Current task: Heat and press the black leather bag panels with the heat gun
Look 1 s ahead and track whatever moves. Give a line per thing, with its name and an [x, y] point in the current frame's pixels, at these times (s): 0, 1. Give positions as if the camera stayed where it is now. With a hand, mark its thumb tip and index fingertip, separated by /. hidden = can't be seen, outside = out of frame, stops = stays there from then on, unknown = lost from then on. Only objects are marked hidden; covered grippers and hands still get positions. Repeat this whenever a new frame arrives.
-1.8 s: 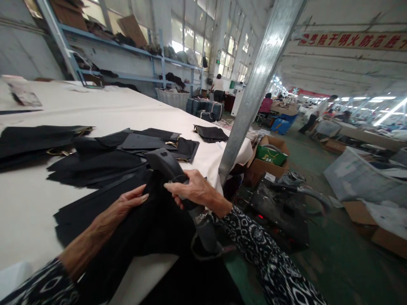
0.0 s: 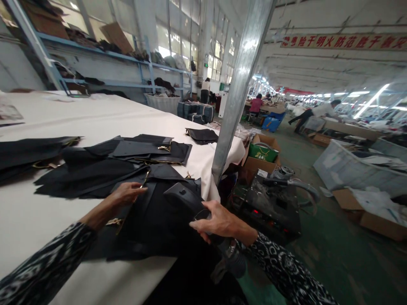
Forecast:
black heat gun with hose: [200, 214] [210, 190]
right hand: [189, 227]/[197, 222] [201, 199]/[207, 202]

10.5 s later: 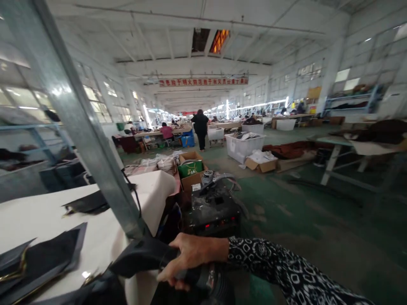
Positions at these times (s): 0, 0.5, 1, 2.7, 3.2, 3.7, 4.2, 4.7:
black heat gun with hose: [167, 263] [154, 276] [132, 289] outside outside outside outside outside
right hand: [159, 295]/[169, 279] [140, 301]/[157, 295] outside outside outside outside outside outside

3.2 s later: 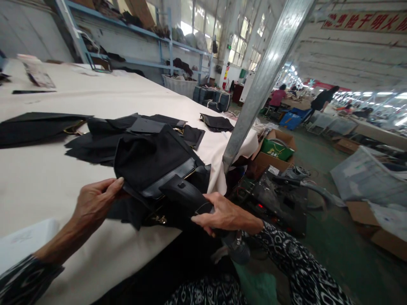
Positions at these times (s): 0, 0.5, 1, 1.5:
black heat gun with hose: [200, 208] [178, 212] [197, 211] [181, 215]
left hand: [126, 182]/[127, 188] [136, 188]/[135, 196] [135, 190]/[133, 197] [144, 194]/[138, 202]
right hand: [191, 223]/[201, 221] [168, 230]/[178, 228] [191, 230]/[203, 230] [179, 232]/[188, 231]

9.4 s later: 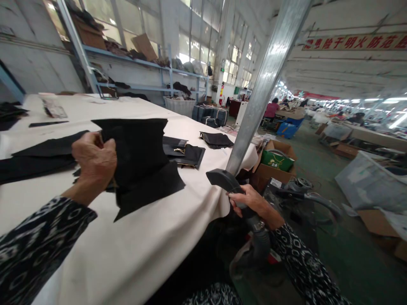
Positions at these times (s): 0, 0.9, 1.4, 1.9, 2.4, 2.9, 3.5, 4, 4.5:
black heat gun with hose: [239, 195] [230, 221] [230, 218] [240, 216] [233, 226] [212, 228] [214, 233] [221, 238] [220, 229]
black leather bag panel with gold zipper: hidden [158, 195] [155, 187] [167, 177] [164, 187] [167, 191] [172, 190] [179, 193] [176, 192]
right hand: [229, 194]/[231, 200] [224, 231]/[233, 235] [224, 229]/[231, 233] [235, 226]/[241, 232] [231, 244]/[236, 244] [209, 246]/[217, 245] [214, 254]/[222, 250] [220, 259]/[228, 256] [217, 247]/[226, 247]

